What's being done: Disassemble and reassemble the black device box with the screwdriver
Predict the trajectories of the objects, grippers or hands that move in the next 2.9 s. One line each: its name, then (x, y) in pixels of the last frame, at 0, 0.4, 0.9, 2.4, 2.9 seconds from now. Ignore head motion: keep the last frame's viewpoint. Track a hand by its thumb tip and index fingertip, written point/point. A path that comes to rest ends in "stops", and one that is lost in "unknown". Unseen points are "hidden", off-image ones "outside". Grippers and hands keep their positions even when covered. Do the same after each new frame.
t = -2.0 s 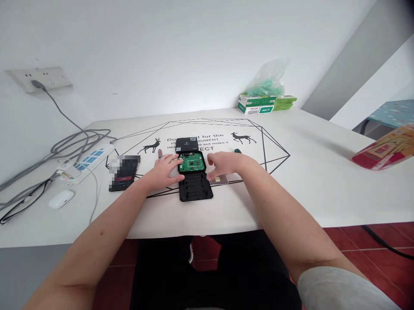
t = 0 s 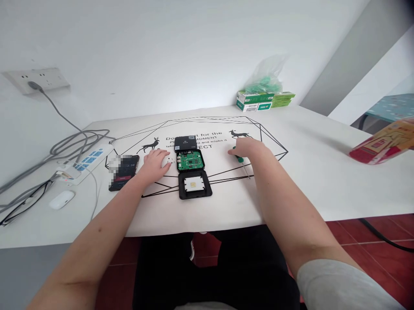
green and black screwdriver: (240, 158) (215, 134) (185, 150) stops
right hand: (228, 152)/(235, 149) (209, 129)/(216, 134) (184, 149)/(188, 144) (188, 142)/(193, 139) (185, 146)/(191, 141)

